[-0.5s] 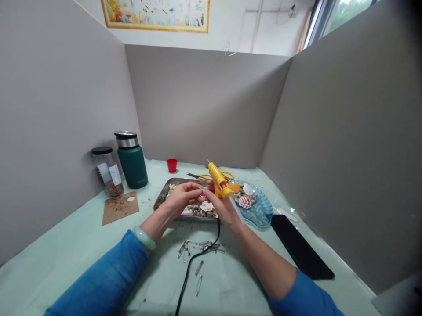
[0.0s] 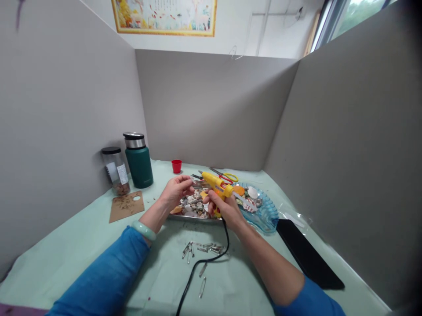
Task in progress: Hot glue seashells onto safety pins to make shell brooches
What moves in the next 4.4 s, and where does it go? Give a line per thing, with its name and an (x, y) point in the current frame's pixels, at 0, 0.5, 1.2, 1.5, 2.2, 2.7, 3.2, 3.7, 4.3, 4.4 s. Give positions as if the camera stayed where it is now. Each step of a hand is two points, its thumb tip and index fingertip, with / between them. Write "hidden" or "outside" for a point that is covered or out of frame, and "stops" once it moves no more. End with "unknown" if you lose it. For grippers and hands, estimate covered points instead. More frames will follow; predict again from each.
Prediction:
right hand: (210, 191)/(205, 194) (204, 198)/(202, 209) stops

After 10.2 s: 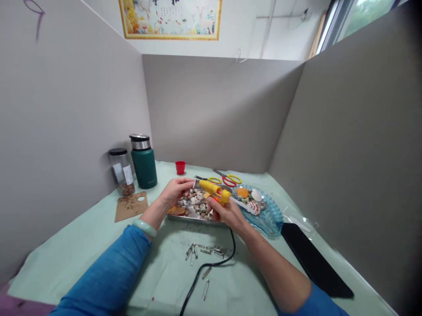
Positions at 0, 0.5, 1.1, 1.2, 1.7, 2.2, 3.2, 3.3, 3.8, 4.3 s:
yellow hot glue gun: (216, 190) (215, 191) (215, 192) (216, 191) (215, 192) (214, 192) (209, 210) stops
small white patterned seashell: hidden hidden hidden hidden hidden hidden hidden hidden (194, 192) (206, 184)
right hand: (208, 198)/(208, 212) (208, 200)/(208, 213) (207, 200)/(208, 213) (208, 199)/(208, 212) (208, 200)/(208, 213) (207, 201)/(208, 214) (215, 215)/(219, 209) (213, 201)/(215, 200) (193, 193)/(193, 189) (207, 185)/(210, 187)

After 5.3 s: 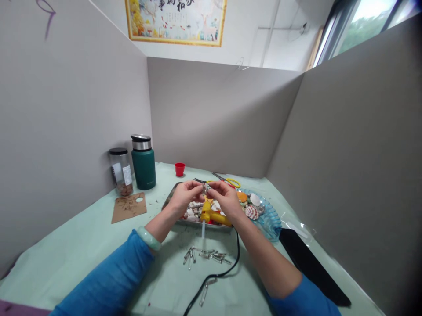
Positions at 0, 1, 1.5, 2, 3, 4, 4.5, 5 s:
left hand: (205, 186)/(203, 188) (205, 191)/(206, 191) (205, 191)/(208, 191) (210, 192)/(209, 185) (206, 188)/(206, 186) (208, 189)/(205, 188) (209, 189)/(206, 189) (212, 194)/(208, 188)

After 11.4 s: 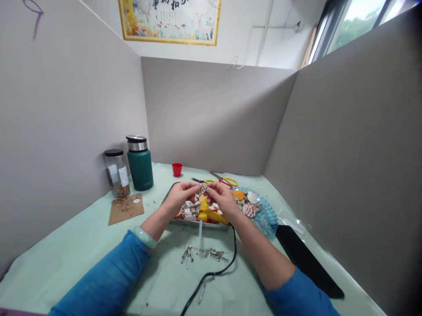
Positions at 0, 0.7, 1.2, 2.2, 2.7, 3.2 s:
silver safety pin: (202, 188) (202, 190) (202, 190) (204, 189) (208, 187) (235, 191)
small white patterned seashell: (204, 188) (203, 189) (202, 189) (205, 187) (208, 186) (236, 190)
right hand: (207, 189)/(206, 188) (205, 191)/(207, 189) (205, 190)/(208, 189) (208, 189)/(207, 192) (212, 188)/(210, 191) (237, 192)/(236, 195)

